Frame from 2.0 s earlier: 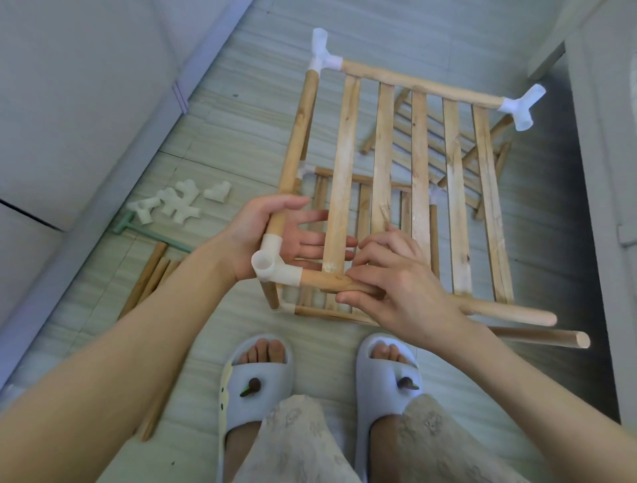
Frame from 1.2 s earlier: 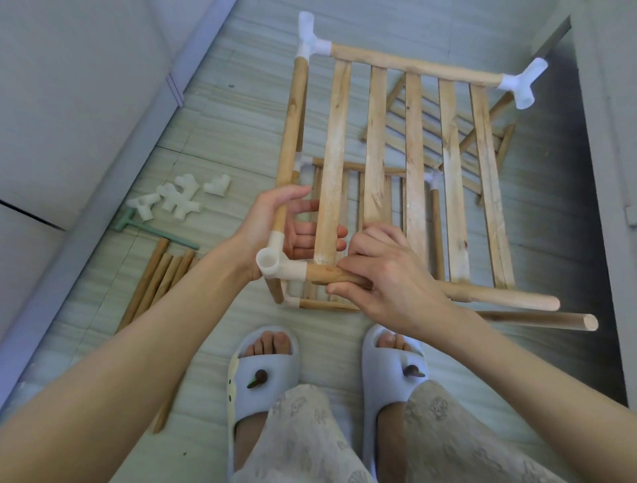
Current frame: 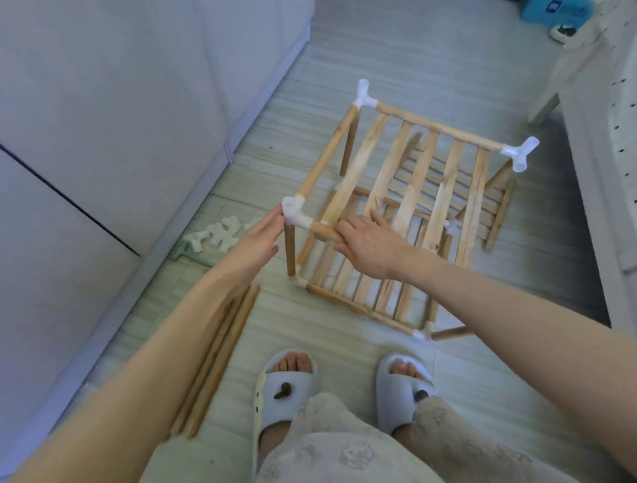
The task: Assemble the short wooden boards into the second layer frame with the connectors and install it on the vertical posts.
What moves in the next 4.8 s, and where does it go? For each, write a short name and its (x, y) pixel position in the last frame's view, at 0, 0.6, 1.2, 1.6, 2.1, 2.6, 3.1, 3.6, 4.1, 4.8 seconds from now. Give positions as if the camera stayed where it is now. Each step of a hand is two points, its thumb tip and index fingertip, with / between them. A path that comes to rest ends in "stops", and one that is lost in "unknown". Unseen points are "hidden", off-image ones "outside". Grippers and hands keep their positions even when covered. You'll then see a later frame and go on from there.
white plastic corner connector: (227, 241) (227, 241) (240, 241) (259, 170) (485, 223) (574, 282) (548, 317) (552, 324) (542, 320) (544, 321)
left hand: (283, 211)/(291, 195) (215, 256)/(211, 233) (233, 244)/(229, 240) (247, 175)/(249, 166) (460, 218)/(463, 195) (516, 264)/(530, 236) (448, 284)/(464, 270) stops
right hand: (333, 241)/(336, 235) (278, 210)/(276, 186) (282, 214)/(279, 182) (349, 218)/(347, 189) (497, 226)/(488, 213) (574, 282)/(567, 265) (543, 323)/(543, 307) (538, 329)/(537, 310) (537, 327)/(538, 299) (548, 318)/(543, 317)

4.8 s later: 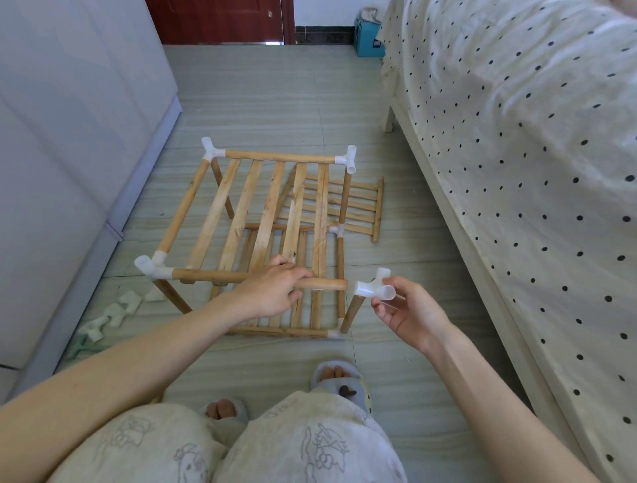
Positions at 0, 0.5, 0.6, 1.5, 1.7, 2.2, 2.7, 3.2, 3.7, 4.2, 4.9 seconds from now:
white plastic corner connector: (376, 287) (359, 286) (354, 286) (362, 283) stops
short wooden rod: hidden hidden hidden hidden hidden hidden (125, 448) (152, 403) (112, 339) (305, 200) (368, 221)
left hand: (306, 289)/(318, 267) (307, 288)/(318, 268) (308, 287)/(319, 269) (307, 286)/(318, 268) (306, 286)/(317, 269) (291, 274)/(302, 256) (145, 382)/(154, 371) (163, 397)/(159, 392) (136, 341)/(133, 319) (248, 269)/(241, 238) (244, 271)/(245, 281)
right hand: (379, 283)/(375, 284) (357, 279)/(359, 279) (353, 280)/(355, 280) (362, 278)/(363, 279) (355, 276)/(355, 278) (377, 300)/(367, 309) (206, 334)/(213, 345) (221, 359)/(230, 370) (166, 303)/(177, 316) (349, 161)/(333, 187) (415, 212)/(395, 224)

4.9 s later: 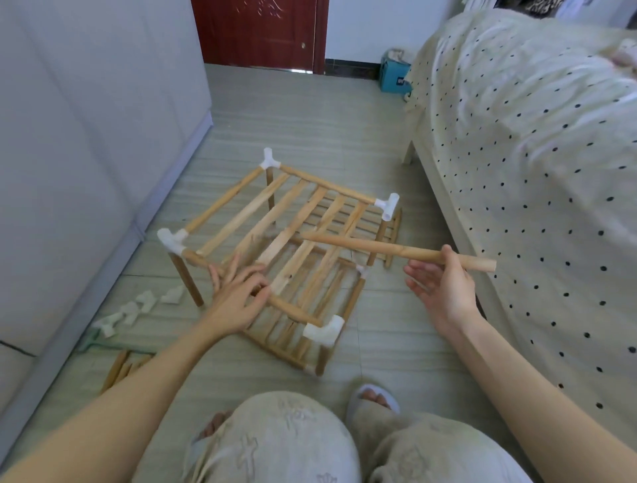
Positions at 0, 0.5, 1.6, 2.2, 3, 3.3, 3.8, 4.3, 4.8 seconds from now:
slatted wooden rack: (284, 249) (278, 253) (278, 261) (282, 257) (278, 255) (276, 258) (276, 255) (274, 256) (271, 257)
white plastic corner connector: (325, 332) (325, 332) (188, 361) (180, 337) stops
short wooden rod: (398, 250) (357, 305) (302, 315) (302, 314) (278, 316) (278, 319) stops
left hand: (271, 285)/(269, 294) (213, 300)/(201, 287) (193, 342)/(189, 316) (187, 327)/(175, 303) (254, 319)/(269, 298) (331, 309)/(342, 294) (329, 310)/(341, 298) (330, 313)/(342, 299) (335, 316)/(335, 314)
right hand: (442, 246)/(421, 255) (420, 277)/(394, 297) (342, 282)/(323, 298) (340, 285)/(327, 314) (382, 295)/(374, 302) (380, 295)/(377, 282) (383, 290)/(381, 281) (386, 292)/(385, 283) (398, 286)/(372, 287)

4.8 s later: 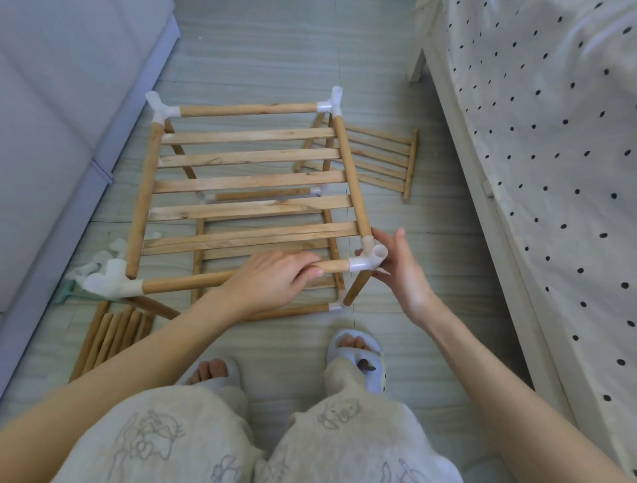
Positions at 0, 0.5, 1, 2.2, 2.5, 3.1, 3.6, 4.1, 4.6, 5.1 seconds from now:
slatted wooden rack: (249, 197) (248, 193) (247, 189) (270, 185) (276, 181) (275, 185) (272, 183) (266, 182) (267, 178) (267, 171)
white plastic corner connector: (112, 283) (112, 283) (112, 283) (112, 283) (372, 258) (386, 254) (387, 253) (366, 254) (369, 252) (358, 231)
short wooden rod: (246, 276) (252, 261) (252, 255) (365, 207) (381, 175) (381, 175) (381, 175) (381, 175) (370, 173) (360, 163)
left hand: (320, 266)/(321, 261) (312, 274)/(298, 271) (323, 272)/(305, 266) (280, 304)/(286, 276) (348, 259)/(348, 247) (371, 270)/(350, 265) (360, 259)/(351, 253) (345, 269)/(338, 233) (317, 254)/(296, 255) (316, 237)/(297, 242)
right hand: (395, 229)/(365, 229) (362, 197)/(340, 213) (350, 203)/(339, 206) (355, 205)/(364, 203) (374, 231)/(379, 225) (376, 247)/(397, 249) (376, 243)/(389, 245) (369, 243)/(370, 227) (365, 204)/(353, 221) (362, 195)/(361, 213)

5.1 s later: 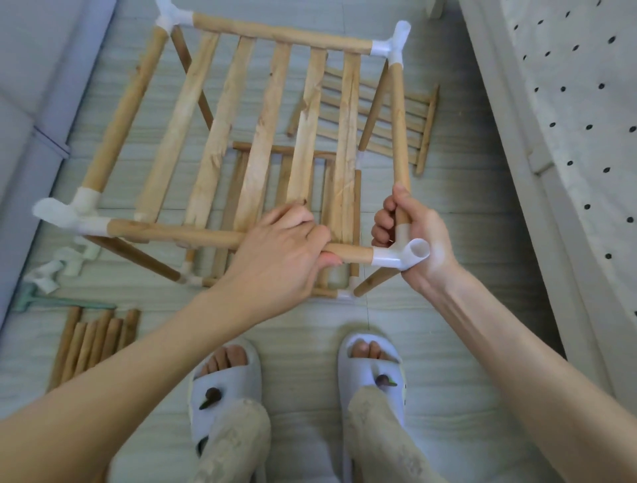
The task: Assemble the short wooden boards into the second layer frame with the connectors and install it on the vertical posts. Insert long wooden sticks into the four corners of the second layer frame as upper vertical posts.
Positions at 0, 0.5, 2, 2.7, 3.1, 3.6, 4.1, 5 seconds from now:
slatted wooden rack: (264, 154) (296, 150) (286, 169) (267, 161) (248, 172) (257, 176) (279, 159) (296, 170)
white plastic corner connector: (402, 252) (443, 233) (386, 38) stops
short wooden rod: (399, 144) (413, 127) (404, 137) (244, 30) stops
bunch of long wooden sticks: (80, 347) (80, 347) (80, 347) (80, 347) (80, 347) (80, 347) (80, 347) (55, 396)
left hand: (336, 250)/(307, 252) (170, 139)/(192, 143) (153, 182)/(195, 205) (186, 214)/(224, 218) (164, 251)/(90, 223) (186, 296)/(190, 238) (215, 291)/(232, 231) (81, 380)/(54, 360)
right hand: (392, 184)/(393, 211) (418, 165)/(400, 193) (410, 147)/(358, 198) (348, 216)/(375, 181) (336, 202)/(342, 214) (361, 196)/(358, 199) (266, 256)/(276, 211) (98, 234)/(122, 185)

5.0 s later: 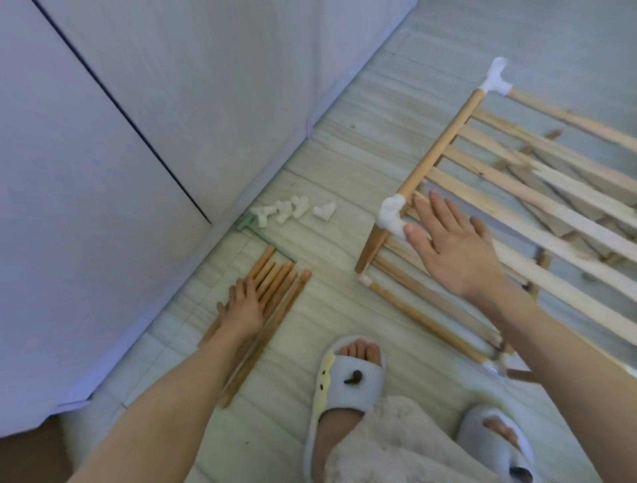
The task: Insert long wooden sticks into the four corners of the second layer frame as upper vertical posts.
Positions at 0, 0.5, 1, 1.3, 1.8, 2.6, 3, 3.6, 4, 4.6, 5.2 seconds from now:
bunch of long wooden sticks: (242, 304) (248, 301) (288, 225) (361, 209) outside outside outside outside hidden (350, 311) (348, 315)
long wooden stick: hidden hidden hidden hidden hidden hidden hidden outside outside (552, 203) (506, 235)
left hand: (258, 302)/(247, 277) (261, 307)/(248, 293) (308, 228)/(304, 201) (386, 199)/(393, 147) outside outside outside outside outside (382, 283)/(393, 244) (372, 290)/(388, 256)
right hand: (412, 224)/(415, 191) (412, 224)/(417, 191) (405, 229)/(413, 197) (420, 273)/(420, 235) (589, 330)/(557, 310) outside outside outside outside (485, 267)/(470, 251) (452, 302)/(461, 308)

